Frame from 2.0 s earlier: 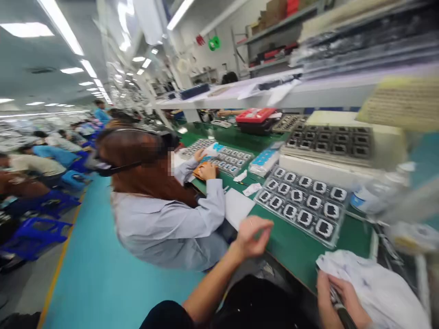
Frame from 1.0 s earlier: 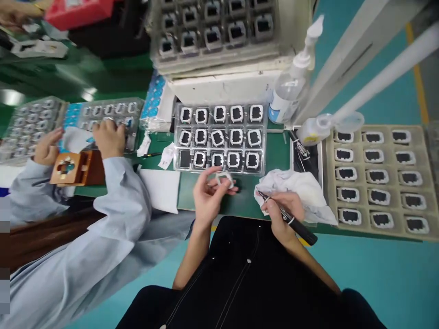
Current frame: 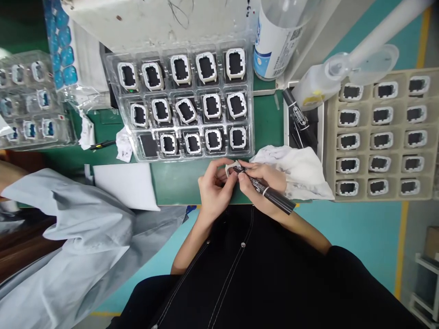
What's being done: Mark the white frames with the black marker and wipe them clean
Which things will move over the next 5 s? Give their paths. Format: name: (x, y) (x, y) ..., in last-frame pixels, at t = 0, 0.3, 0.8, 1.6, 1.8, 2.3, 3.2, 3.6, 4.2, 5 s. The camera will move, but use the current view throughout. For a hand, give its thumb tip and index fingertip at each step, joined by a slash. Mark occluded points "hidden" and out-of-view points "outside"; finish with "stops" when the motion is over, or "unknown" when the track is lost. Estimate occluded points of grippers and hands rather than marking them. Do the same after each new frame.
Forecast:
black marker: (268, 192) (269, 192) (269, 192) (262, 201) (264, 200) (262, 201) (264, 197) (263, 197) (269, 207) (266, 205)
right hand: (239, 175)/(242, 181) (238, 176)/(243, 180) (239, 175)/(242, 180) (237, 178)/(242, 190) (239, 176)/(242, 189) (237, 178)/(240, 191) (238, 177)/(239, 184) (237, 176)/(239, 186) (237, 186)/(241, 194) (236, 184)/(240, 192)

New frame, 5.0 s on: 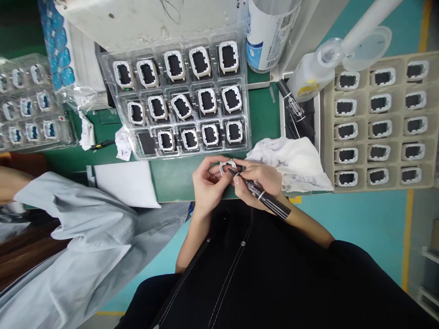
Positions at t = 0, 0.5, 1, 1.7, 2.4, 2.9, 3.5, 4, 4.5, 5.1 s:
black marker: (264, 196) (263, 195) (265, 198) (272, 198) (273, 197) (272, 198) (271, 191) (268, 190) (268, 190) (261, 194)
white frame: (228, 167) (228, 167) (228, 167) (142, 142) stops
white frame: (166, 140) (166, 140) (166, 140) (166, 140) (166, 140) (166, 143) (229, 165) (232, 163) stops
left hand: (238, 170)/(227, 162) (239, 169)/(230, 160) (234, 168)/(232, 155) (146, 145)/(133, 137) (139, 150)/(140, 143) (172, 142)/(170, 145) (236, 163)/(228, 154) (238, 163)/(234, 158) (238, 164)/(235, 159) (237, 165)/(238, 160)
right hand: (234, 177)/(238, 184) (233, 176)/(237, 180) (234, 178)/(238, 186) (243, 177)/(248, 180) (244, 176)/(247, 177) (244, 176)/(247, 179) (241, 174)/(246, 177) (240, 170)/(241, 176) (239, 168)/(239, 175) (235, 172)/(237, 179)

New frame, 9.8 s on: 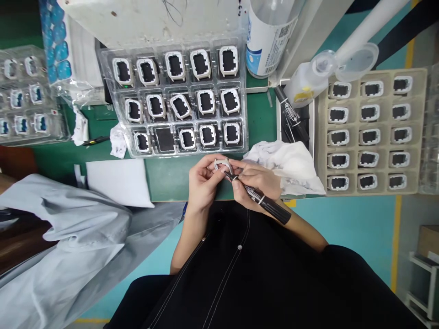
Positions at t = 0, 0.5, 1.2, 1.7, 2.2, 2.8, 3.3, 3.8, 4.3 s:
black marker: (263, 201) (262, 199) (264, 195) (267, 198) (267, 198) (268, 200) (269, 199) (269, 199) (260, 191)
white frame: (223, 168) (224, 169) (227, 166) (203, 161) (161, 139) (163, 143) stops
white frame: (187, 138) (187, 138) (187, 138) (187, 138) (187, 138) (186, 138) (184, 140) (218, 168) (225, 166)
left hand: (230, 167)/(226, 159) (231, 165)/(227, 162) (235, 164)/(230, 159) (209, 158)/(195, 151) (161, 139)/(150, 140) (191, 139)/(182, 138) (192, 143)/(186, 131) (232, 168)/(226, 164) (236, 167)/(234, 163)
right hand: (230, 180)/(233, 187) (231, 178)/(232, 184) (234, 175)/(237, 180) (241, 178)/(246, 183) (239, 179)/(244, 183) (241, 177)/(244, 181) (243, 179)/(247, 181) (244, 178)/(246, 180) (234, 173)/(235, 178)

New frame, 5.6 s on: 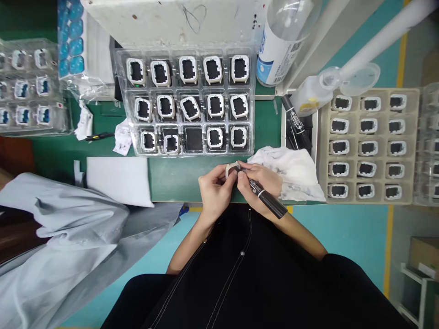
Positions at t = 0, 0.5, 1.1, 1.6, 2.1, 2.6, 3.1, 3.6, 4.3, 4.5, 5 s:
black marker: (265, 195) (264, 196) (263, 197) (263, 195) (262, 195) (264, 195) (266, 197) (265, 205) (266, 200) (274, 205) (273, 203)
white frame: (233, 170) (234, 170) (233, 170) (233, 170) (233, 169) (232, 170) (231, 170) (226, 172) (232, 171) (216, 163) (193, 140)
left hand: (237, 170)/(238, 168) (237, 170)/(237, 169) (237, 170)/(236, 169) (239, 170)/(237, 169) (239, 170)/(237, 168) (239, 170)/(237, 169) (243, 171)/(237, 169) (237, 173)/(234, 171) (243, 173)/(237, 167) (223, 161)/(213, 151) (193, 139)/(184, 142)
right hand: (240, 174)/(239, 181) (238, 174)/(239, 182) (238, 174)/(238, 182) (237, 175)/(235, 181) (237, 174)/(236, 179) (238, 174)/(238, 180) (239, 177)/(240, 182) (237, 187)/(240, 193) (240, 182)/(243, 183) (248, 183)/(254, 184) (247, 182)/(252, 184)

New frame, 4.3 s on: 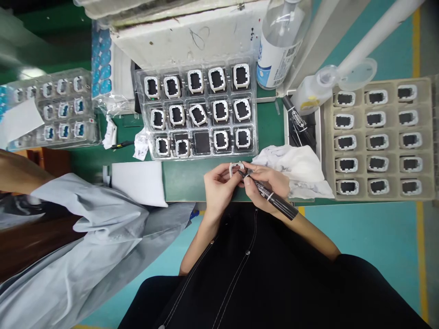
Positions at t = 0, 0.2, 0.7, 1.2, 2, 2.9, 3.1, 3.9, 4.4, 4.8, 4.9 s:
black marker: (271, 196) (279, 201) (278, 198) (278, 201) (279, 200) (279, 201) (281, 201) (275, 194) stops
white frame: (237, 170) (221, 163) (201, 143) (208, 160) (200, 143) stops
white frame: (221, 140) (221, 140) (221, 140) (221, 140) (221, 140) (224, 140) (226, 144) (241, 168) stops
left hand: (248, 171)/(242, 167) (228, 161)/(219, 153) (201, 143)/(193, 146) (209, 154)/(202, 153) (198, 140)/(195, 145) (225, 144)/(217, 151) (228, 147)/(219, 140) (248, 169)/(246, 165) (246, 169)/(246, 166) stops
right hand: (245, 180)/(247, 181) (252, 180)/(258, 180) (251, 179)/(256, 181) (253, 180)/(258, 180) (253, 181)/(259, 180) (253, 181)/(259, 181) (255, 182)/(262, 182) (249, 174)/(249, 179) stops

